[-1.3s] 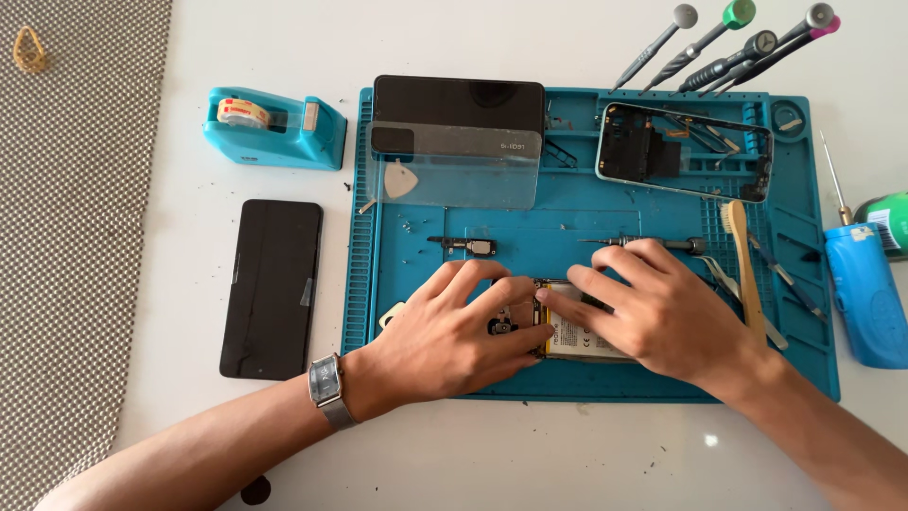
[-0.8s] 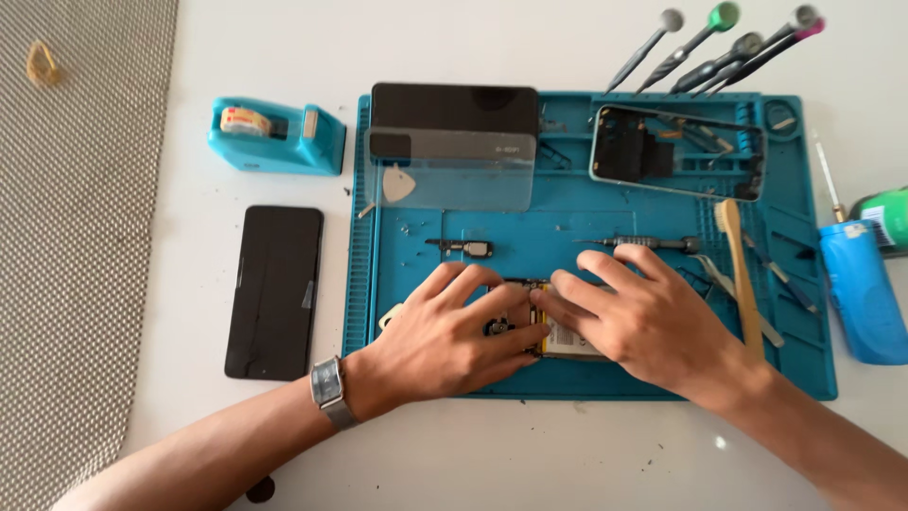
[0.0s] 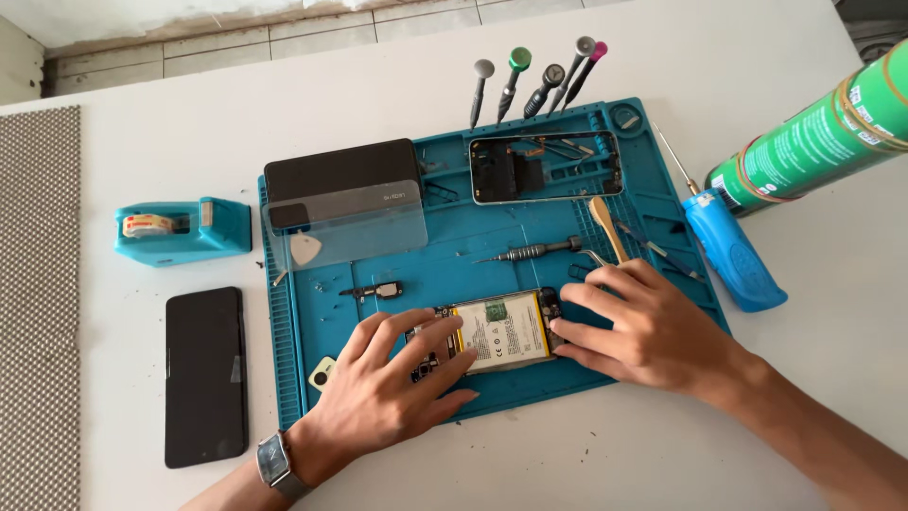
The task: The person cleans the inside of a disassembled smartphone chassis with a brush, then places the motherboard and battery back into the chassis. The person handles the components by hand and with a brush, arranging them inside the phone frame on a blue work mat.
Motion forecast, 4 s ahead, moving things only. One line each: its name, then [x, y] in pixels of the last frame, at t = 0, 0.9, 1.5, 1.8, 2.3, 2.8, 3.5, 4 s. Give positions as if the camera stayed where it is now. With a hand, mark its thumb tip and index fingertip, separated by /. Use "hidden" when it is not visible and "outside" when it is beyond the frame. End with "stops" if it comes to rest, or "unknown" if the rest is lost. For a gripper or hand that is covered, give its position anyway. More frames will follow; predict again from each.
small black loudspeaker module: [377, 291] [377, 291] [377, 291] [377, 291] [377, 291] [379, 307] [516, 468] [569, 334]
left hand: [465, 400]/[467, 357] [460, 389]/[456, 370] [457, 400]/[433, 365] [451, 409]/[426, 362] [427, 415]/[431, 359] [371, 318]/[361, 299] [488, 477]/[495, 469] [498, 459]/[497, 394]
right hand: [565, 356]/[559, 331] [534, 379]/[527, 361] [537, 392]/[518, 366] [541, 390]/[519, 364] [546, 391]/[519, 364] [552, 380]/[532, 355] [527, 468]/[499, 426] [580, 355]/[562, 326]

